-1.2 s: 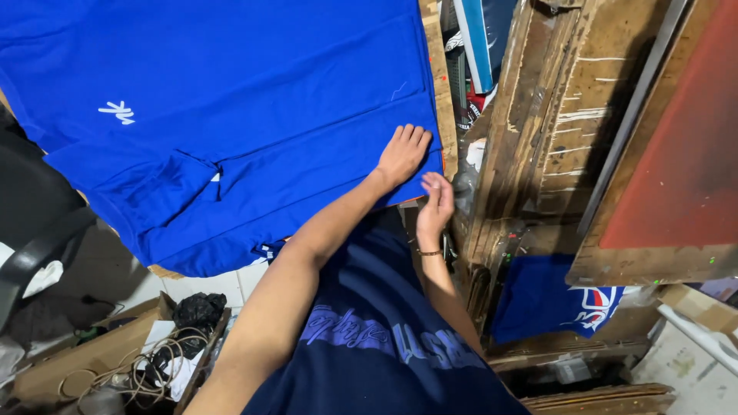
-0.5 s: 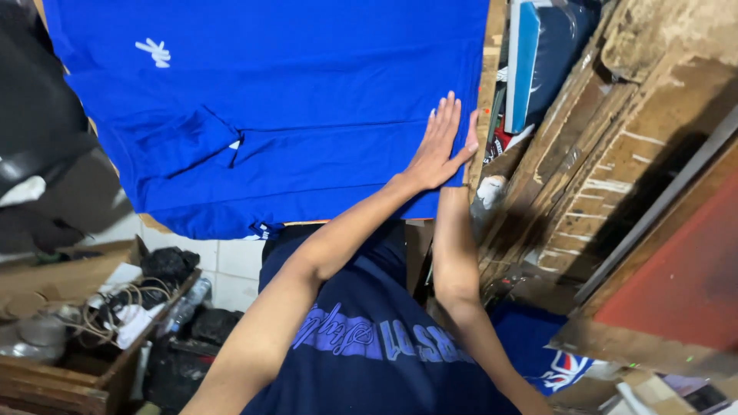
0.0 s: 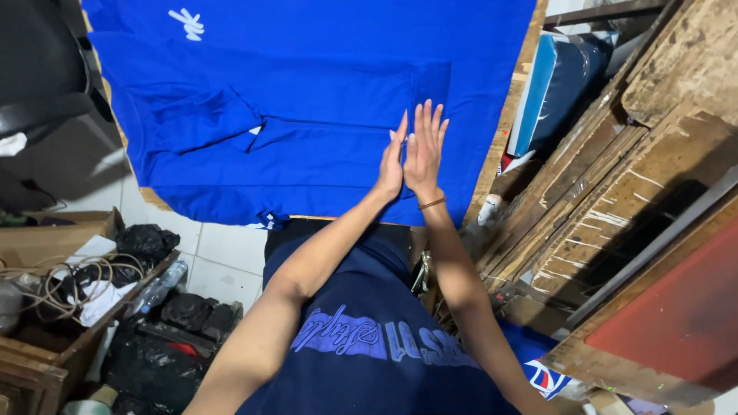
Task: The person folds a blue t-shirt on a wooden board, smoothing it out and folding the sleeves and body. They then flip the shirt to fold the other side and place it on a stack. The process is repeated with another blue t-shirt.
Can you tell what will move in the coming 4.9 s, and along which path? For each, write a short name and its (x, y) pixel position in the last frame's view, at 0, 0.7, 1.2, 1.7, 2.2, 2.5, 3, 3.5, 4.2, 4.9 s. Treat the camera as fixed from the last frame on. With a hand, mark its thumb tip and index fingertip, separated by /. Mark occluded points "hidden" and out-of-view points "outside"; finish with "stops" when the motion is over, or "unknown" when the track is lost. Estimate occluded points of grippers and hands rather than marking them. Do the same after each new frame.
blue t-shirt with white and red 130 logo: (288, 124) (279, 122) (279, 122) (279, 122) (279, 121) (280, 123) (270, 132) (265, 138) (216, 135) (170, 126)
left hand: (396, 134)/(408, 113) (377, 122)/(389, 104) (385, 155)/(384, 138) (384, 156)/(387, 139) (428, 159)/(409, 142) (408, 156)/(402, 149) (383, 170)/(381, 164) (362, 181)/(357, 176) (215, 178)/(208, 176) (136, 178)/(144, 183)
right hand: (412, 134)/(419, 104) (389, 124)/(396, 96) (386, 113)/(393, 84) (388, 117)/(399, 87) (416, 163)/(428, 156) (427, 163)/(423, 151) (425, 81)/(402, 79) (371, 78)/(366, 70) (195, 47)/(192, 35) (89, 51)/(84, 40)

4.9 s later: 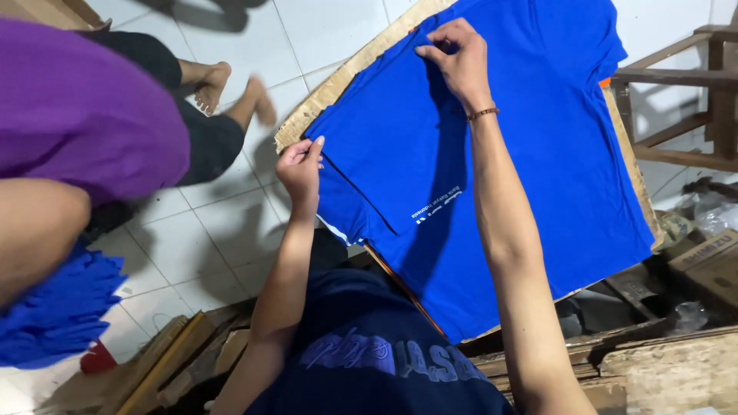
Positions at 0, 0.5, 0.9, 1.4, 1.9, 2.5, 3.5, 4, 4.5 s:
blue t-shirt with white and red 130 logo: (389, 133) (387, 132) (516, 250) (508, 240) (497, 215) (486, 213) outside outside outside
left hand: (321, 138)/(315, 141) (323, 137)/(310, 135) (422, 181)/(423, 179) (424, 223)/(437, 221) (437, 196)/(430, 191) (466, 204)/(445, 179) outside outside outside
right hand: (415, 47)/(425, 42) (418, 58)/(428, 49) (618, 259)/(638, 256) (478, 307)/(484, 303) (487, 272)/(487, 276) (509, 257)/(506, 257) outside outside outside

